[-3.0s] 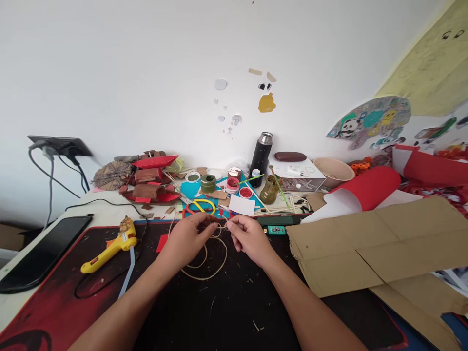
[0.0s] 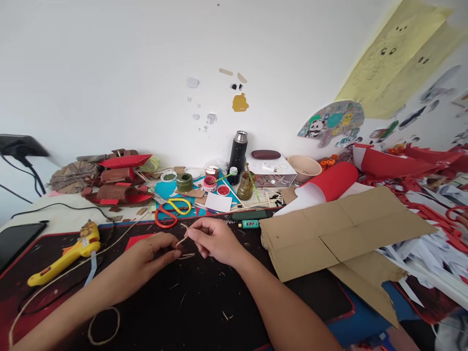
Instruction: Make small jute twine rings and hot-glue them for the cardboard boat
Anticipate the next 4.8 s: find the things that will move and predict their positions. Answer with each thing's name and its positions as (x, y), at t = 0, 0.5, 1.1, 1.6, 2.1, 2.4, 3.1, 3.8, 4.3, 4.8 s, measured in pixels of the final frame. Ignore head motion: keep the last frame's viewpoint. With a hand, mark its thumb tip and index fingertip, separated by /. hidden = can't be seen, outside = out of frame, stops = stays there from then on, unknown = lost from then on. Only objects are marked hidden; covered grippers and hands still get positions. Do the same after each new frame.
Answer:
length of jute twine: (181, 239) (171, 248) (194, 249) (207, 260) (207, 262) (208, 265) (210, 268) (210, 268) (207, 273) (204, 274)
red and yellow handled scissors: (169, 209) (169, 209) (169, 209) (169, 209) (169, 209) (169, 209) (169, 209) (170, 208) (198, 230) (235, 256)
left hand: (183, 247)/(181, 256) (171, 227)/(171, 230) (186, 251)/(187, 254) (197, 259)/(198, 264) (197, 260)/(198, 268) (197, 261)/(197, 269) (197, 264)/(198, 272) (198, 266)/(197, 275) (195, 267)/(197, 276) (190, 265)/(195, 269)
right hand: (183, 231)/(188, 237) (204, 229)/(207, 236) (220, 247)/(218, 251) (218, 247)/(216, 252) (213, 222)/(211, 222) (209, 213)/(207, 213) (174, 210)/(184, 205) (175, 214)/(188, 212) (207, 240)/(215, 236) (245, 267)/(251, 266)

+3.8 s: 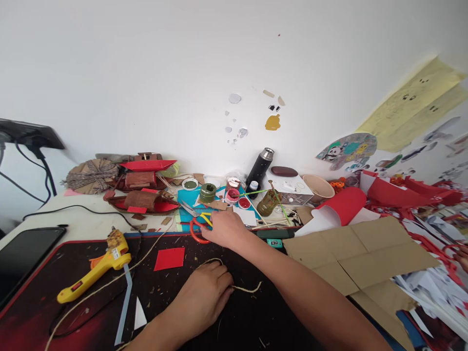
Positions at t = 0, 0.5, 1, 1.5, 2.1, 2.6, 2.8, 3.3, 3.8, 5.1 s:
length of jute twine: (235, 287) (232, 292) (232, 293) (162, 313) stops
red and yellow handled scissors: (197, 221) (231, 249) (267, 278) (258, 273) (281, 277) stops
cardboard boat with brown cabin: (142, 202) (142, 202) (142, 202) (142, 202) (141, 201) (148, 193) (170, 210) (210, 233) (210, 236) (206, 236)
left hand: (227, 286)/(228, 295) (227, 287)/(229, 297) (227, 286)/(228, 289) (148, 209)/(149, 201) (130, 193)/(129, 189) (144, 189)/(136, 182) (166, 209)/(159, 198) (211, 238)/(203, 227) (208, 234)/(199, 225) (197, 252)/(190, 249)
right hand: (201, 228)/(211, 224) (236, 258)/(242, 253) (271, 288)/(275, 287) (249, 284)/(248, 288) (216, 264)/(214, 270) (217, 262)/(216, 267) (223, 263)/(222, 271) (245, 288)/(244, 297) (248, 294)/(246, 303) (251, 293)/(246, 303)

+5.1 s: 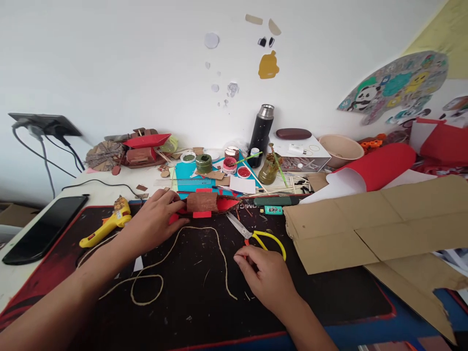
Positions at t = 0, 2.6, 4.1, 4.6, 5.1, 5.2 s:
length of jute twine: (158, 263) (158, 263) (158, 263) (158, 263) (221, 243) (224, 252)
left hand: (188, 217)/(184, 214) (196, 199)/(189, 206) (184, 213)/(186, 214) (193, 208)/(193, 212) (205, 233)/(212, 234) (212, 244)/(220, 245)

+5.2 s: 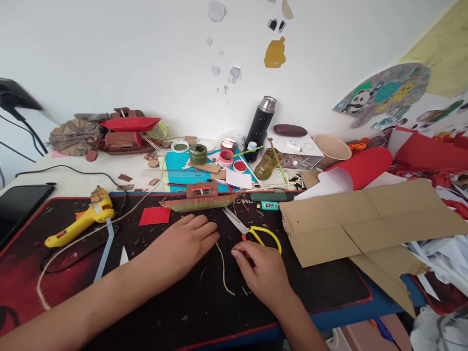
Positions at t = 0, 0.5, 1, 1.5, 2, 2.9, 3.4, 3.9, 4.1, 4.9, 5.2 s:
length of jute twine: (219, 247) (220, 252) (219, 255) (207, 255) (198, 242) (197, 218) (196, 212) (194, 220) (190, 218) stops
left hand: (208, 240)/(216, 241) (211, 246)/(211, 253) (205, 252)/(208, 260) (189, 253)/(197, 259) (186, 243)/(193, 247) (197, 220)/(201, 218) (198, 219)/(189, 235) (195, 214)/(183, 231) (195, 216)/(185, 231) (197, 218)/(190, 230) (198, 217)/(189, 229)
right hand: (235, 249)/(232, 256) (235, 249)/(232, 257) (228, 258)/(226, 263) (211, 262)/(211, 267) (196, 244)/(195, 249) (196, 214)/(197, 223) (201, 211)/(203, 219) (195, 222)/(200, 230) (194, 225)/(198, 232) (193, 225)/(199, 232) (191, 228)/(196, 234)

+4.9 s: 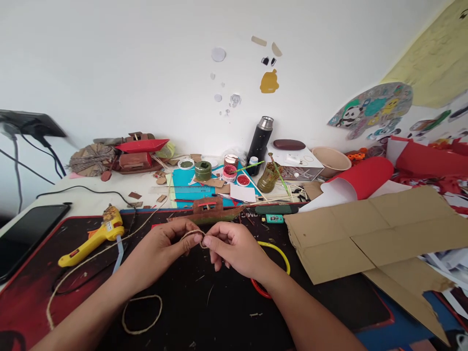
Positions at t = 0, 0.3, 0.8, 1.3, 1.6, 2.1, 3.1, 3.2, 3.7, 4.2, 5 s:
length of jute twine: (197, 232) (196, 233) (196, 233) (197, 234) (198, 236) (200, 236) (198, 229) (197, 228) (198, 229) (197, 233) (200, 248)
left hand: (204, 232)/(197, 245) (206, 231)/(197, 244) (208, 231)/(199, 243) (205, 234)/(201, 246) (201, 226)/(197, 242) (201, 235)/(200, 244) (198, 225)/(193, 240) (196, 223)/(191, 235) (199, 228)/(197, 232) (194, 224)/(189, 233) (205, 249)/(201, 264)
right hand: (200, 240)/(206, 247) (198, 243)/(203, 249) (196, 245)/(202, 250) (195, 248)/(201, 253) (198, 243)/(202, 245) (203, 233)/(207, 237) (200, 240)/(204, 245) (201, 238)/(205, 243) (200, 240)/(206, 245) (202, 234)/(208, 239) (196, 241)/(207, 248)

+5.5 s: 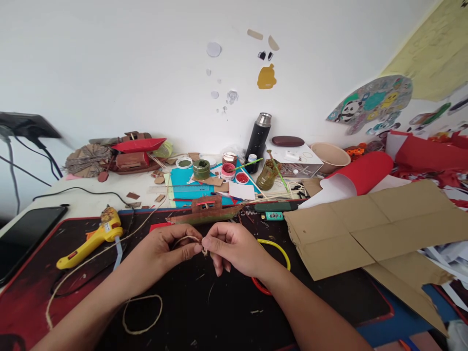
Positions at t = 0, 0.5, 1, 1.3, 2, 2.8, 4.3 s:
left hand: (204, 242)/(201, 251) (204, 242)/(205, 240) (205, 241)/(202, 247) (201, 236)/(196, 241) (207, 243)/(200, 252) (203, 241)/(200, 251) (200, 234)/(192, 243)

